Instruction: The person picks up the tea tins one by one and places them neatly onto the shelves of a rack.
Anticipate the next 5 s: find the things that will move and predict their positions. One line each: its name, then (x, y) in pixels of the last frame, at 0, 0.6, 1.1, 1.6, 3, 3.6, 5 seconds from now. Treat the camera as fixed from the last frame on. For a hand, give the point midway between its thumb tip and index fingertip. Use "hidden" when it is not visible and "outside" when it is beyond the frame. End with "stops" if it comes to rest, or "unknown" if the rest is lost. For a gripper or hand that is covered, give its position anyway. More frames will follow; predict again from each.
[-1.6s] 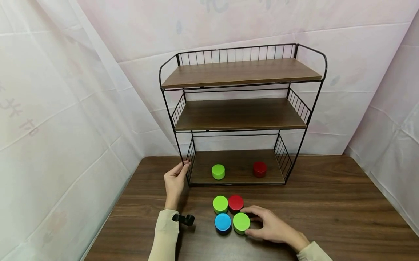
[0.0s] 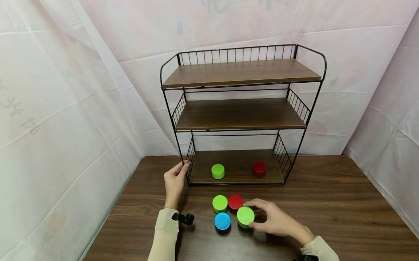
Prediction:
green tea tin: (245, 217) (247, 210) (247, 202) (247, 193) (255, 164) (260, 146) (271, 113)
right hand: (240, 217) (242, 209) (242, 202) (243, 193) (252, 164) (256, 146) (268, 110)

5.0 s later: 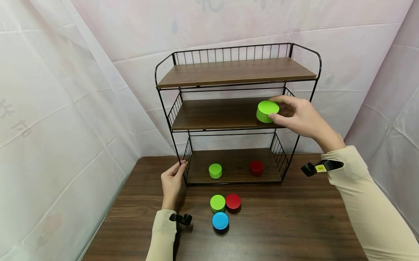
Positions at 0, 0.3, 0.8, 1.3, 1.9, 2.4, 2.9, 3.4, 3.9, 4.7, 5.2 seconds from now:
right hand: (264, 109) (264, 107) (266, 108) (266, 108) (265, 108) (267, 108) (272, 112) (272, 127) (264, 149) (242, 188) (235, 200)

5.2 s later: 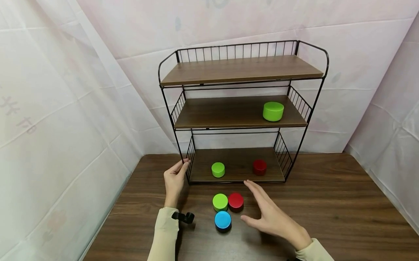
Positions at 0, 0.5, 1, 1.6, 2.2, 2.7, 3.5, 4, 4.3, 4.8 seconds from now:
right hand: (237, 199) (234, 203) (230, 210) (227, 216) (222, 220) (220, 221) stops

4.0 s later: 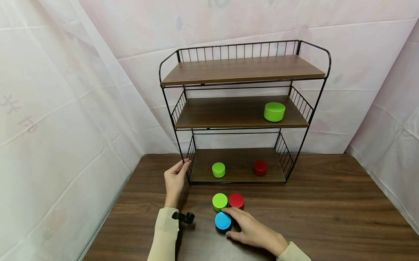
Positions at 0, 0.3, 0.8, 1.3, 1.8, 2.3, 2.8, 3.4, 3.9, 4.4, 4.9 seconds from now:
blue tea tin: (223, 222) (223, 222) (223, 223) (221, 225) (222, 218) (223, 210) (223, 206) (223, 198) (224, 188) (224, 176) (222, 160)
right hand: (218, 222) (218, 222) (218, 222) (217, 225) (217, 218) (219, 211) (218, 207) (218, 199) (220, 189) (220, 176) (217, 161)

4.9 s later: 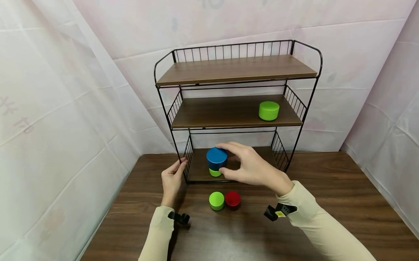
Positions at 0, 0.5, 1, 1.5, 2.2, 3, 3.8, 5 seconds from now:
blue tea tin: (217, 159) (213, 143) (209, 119) (207, 114) stops
right hand: (212, 160) (209, 143) (204, 119) (202, 113) (200, 111) (200, 110) (218, 148) (229, 192)

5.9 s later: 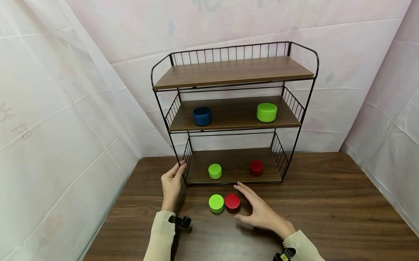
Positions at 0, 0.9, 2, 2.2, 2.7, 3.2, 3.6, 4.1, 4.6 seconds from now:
red tea tin: (232, 202) (232, 202) (232, 203) (232, 203) (232, 204) (233, 203) (233, 202) (234, 195) (238, 190)
right hand: (229, 202) (227, 202) (227, 203) (227, 204) (227, 204) (228, 203) (227, 202) (228, 195) (233, 190)

